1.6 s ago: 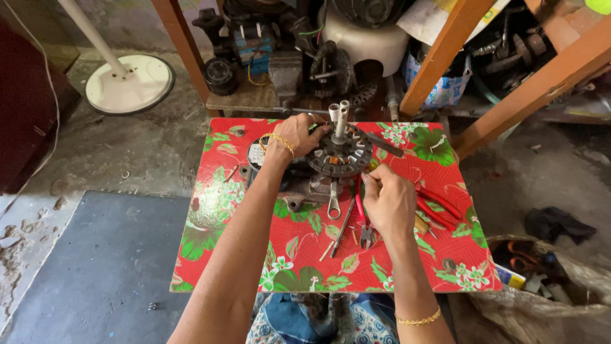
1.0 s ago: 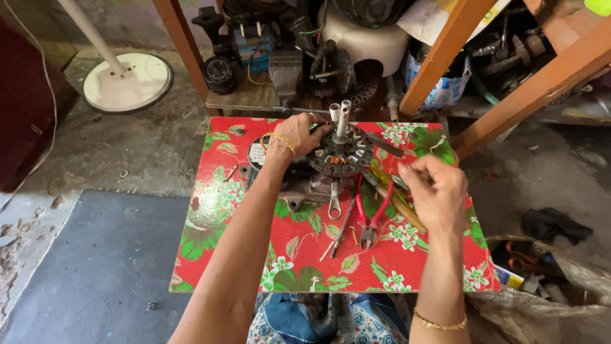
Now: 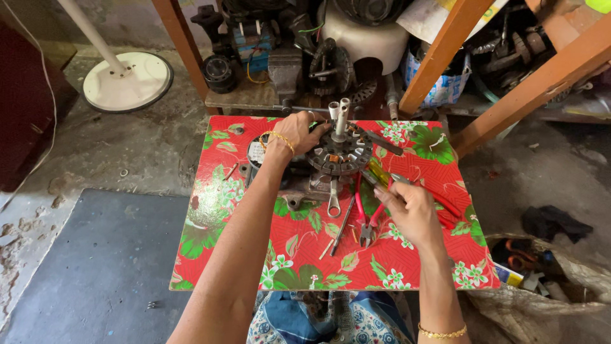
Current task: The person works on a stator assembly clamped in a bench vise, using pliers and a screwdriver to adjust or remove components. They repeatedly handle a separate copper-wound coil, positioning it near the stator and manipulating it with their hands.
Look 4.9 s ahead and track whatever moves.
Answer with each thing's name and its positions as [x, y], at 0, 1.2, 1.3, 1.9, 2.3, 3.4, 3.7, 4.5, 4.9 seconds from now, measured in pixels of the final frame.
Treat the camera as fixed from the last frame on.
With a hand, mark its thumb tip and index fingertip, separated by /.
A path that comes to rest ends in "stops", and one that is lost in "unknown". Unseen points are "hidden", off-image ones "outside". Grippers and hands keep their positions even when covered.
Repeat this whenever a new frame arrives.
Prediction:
black spool of copper wire: [261, 154] [261, 154] [261, 154] [261, 154] [261, 154] [271, 158] [321, 165] [329, 173] [320, 180]
left hand: [328, 125]/[323, 120] [327, 128]/[322, 121] [328, 128]/[322, 122] [328, 126]/[323, 120] [329, 125]/[324, 119] [274, 173]/[273, 131] [300, 191]/[297, 127] [311, 208]/[311, 146] [293, 204]/[287, 143]
right hand: [379, 194]/[383, 201] [365, 179]/[378, 156] [364, 177]/[376, 155] [353, 203]/[352, 207] [339, 178]/[340, 182] [331, 211]/[338, 188] [313, 220]/[312, 181] [345, 219]/[340, 215] [340, 226]/[337, 216]

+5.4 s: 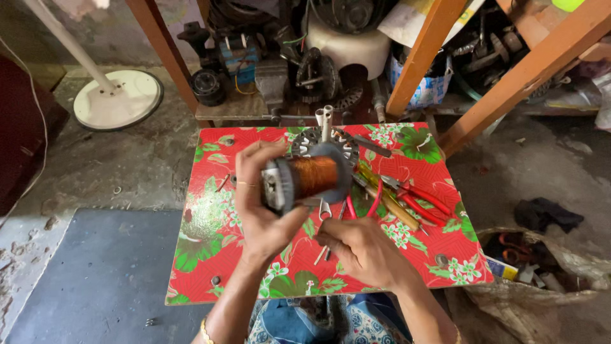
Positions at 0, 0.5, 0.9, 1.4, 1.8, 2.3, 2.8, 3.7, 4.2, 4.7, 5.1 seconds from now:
black spool of copper wire: [309, 178] [300, 187] [289, 169] [288, 183] [253, 185] [239, 174] stops
left hand: [309, 199]/[285, 147] [296, 208]/[291, 160] [280, 191]/[249, 145] [262, 205]/[261, 147] [261, 193]/[268, 160] [302, 140]/[282, 114] [310, 145]/[302, 129] stops
right hand: [328, 239]/[325, 237] [338, 243]/[335, 238] [317, 230]/[313, 227] [333, 201]/[333, 197] [340, 206]/[343, 201] [332, 213]/[338, 210] [305, 232]/[312, 229] [325, 184]/[329, 192] [361, 206]/[353, 216] [341, 189]/[344, 193] [344, 186]/[348, 196]

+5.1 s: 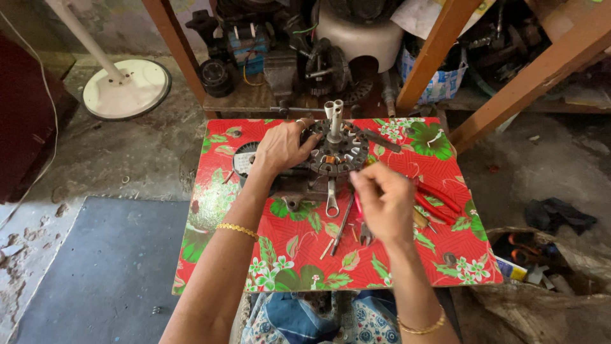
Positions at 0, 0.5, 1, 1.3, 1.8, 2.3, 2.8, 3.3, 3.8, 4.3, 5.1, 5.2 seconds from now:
right hand: [356, 179]/[359, 189] [346, 176]/[357, 179] [367, 177]/[369, 187] [371, 174]/[366, 181] [347, 194]/[345, 205] [416, 156]/[416, 169] [342, 173]/[356, 172] [369, 179]/[380, 162] [368, 167]/[363, 158] [323, 206]/[337, 219] [424, 157]/[420, 153] [364, 176]/[376, 170]

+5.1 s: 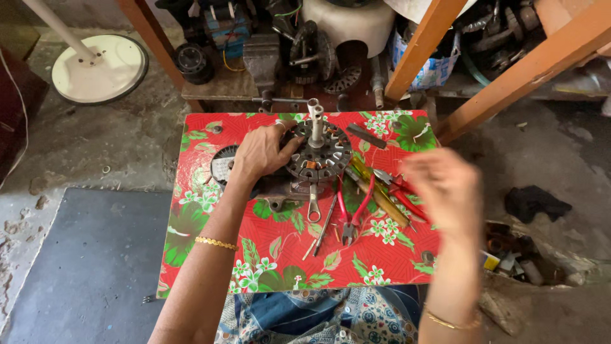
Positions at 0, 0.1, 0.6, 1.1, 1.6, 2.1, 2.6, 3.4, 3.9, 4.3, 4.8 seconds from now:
right hand: [410, 167]/[407, 160] [349, 180]/[362, 172] [316, 209]/[318, 212] [393, 199]/[394, 197] [346, 180]/[349, 189] [326, 205]/[328, 212] [317, 222]/[318, 221] [344, 180]/[354, 171] [324, 202]/[325, 205] [374, 167]/[373, 173] [343, 174]/[347, 169]

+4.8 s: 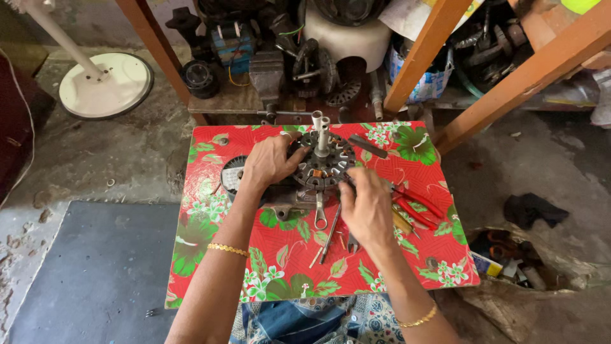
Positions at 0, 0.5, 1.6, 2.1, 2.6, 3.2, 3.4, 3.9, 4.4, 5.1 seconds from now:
black spool of copper wire: [235, 178] [235, 178] [298, 211] [322, 262] [307, 283] [271, 203] [246, 238] [234, 176] [252, 182] [259, 206]
left hand: [307, 149]/[297, 135] [302, 141]/[289, 128] [284, 228]/[289, 181] [300, 274]/[320, 228] [270, 281]/[294, 229] [247, 216]/[247, 167] [244, 241]/[272, 212] [250, 182]/[248, 149] [269, 185]/[265, 156] [258, 204]/[270, 172]
right hand: [349, 180]/[352, 175] [338, 214]/[339, 216] [326, 229]/[320, 233] [351, 227]/[349, 227] [339, 227]/[336, 222] [316, 224]/[315, 220] [317, 233]/[311, 228] [304, 232]/[299, 231] [298, 232]/[291, 229] [349, 177]/[355, 173]

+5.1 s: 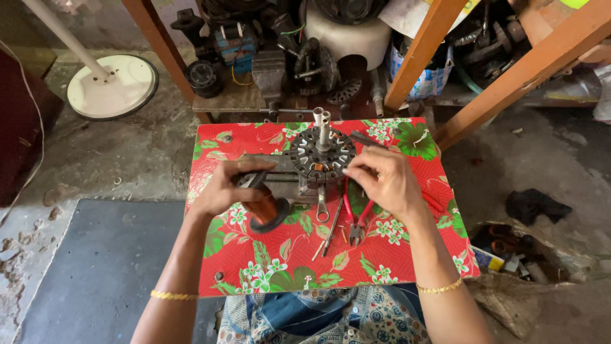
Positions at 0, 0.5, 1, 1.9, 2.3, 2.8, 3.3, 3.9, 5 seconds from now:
black spool of copper wire: [261, 202] [241, 179] [251, 187] [265, 182] [270, 199] [281, 233] [259, 175] [285, 179] [286, 195]
left hand: [259, 200]/[271, 168] [203, 188]/[226, 160] [269, 186]/[253, 157] [284, 167]/[264, 162] [286, 176]/[261, 149] [254, 228]/[300, 168] [230, 174]/[221, 165] [248, 179]/[268, 162] [250, 194]/[272, 172]
right hand: [349, 171]/[354, 168] [331, 208]/[333, 204] [289, 227]/[295, 225] [319, 230]/[326, 232] [319, 233]/[322, 227] [335, 175]/[337, 176] [306, 200]/[307, 191] [336, 167]/[332, 164] [339, 183]/[344, 182]

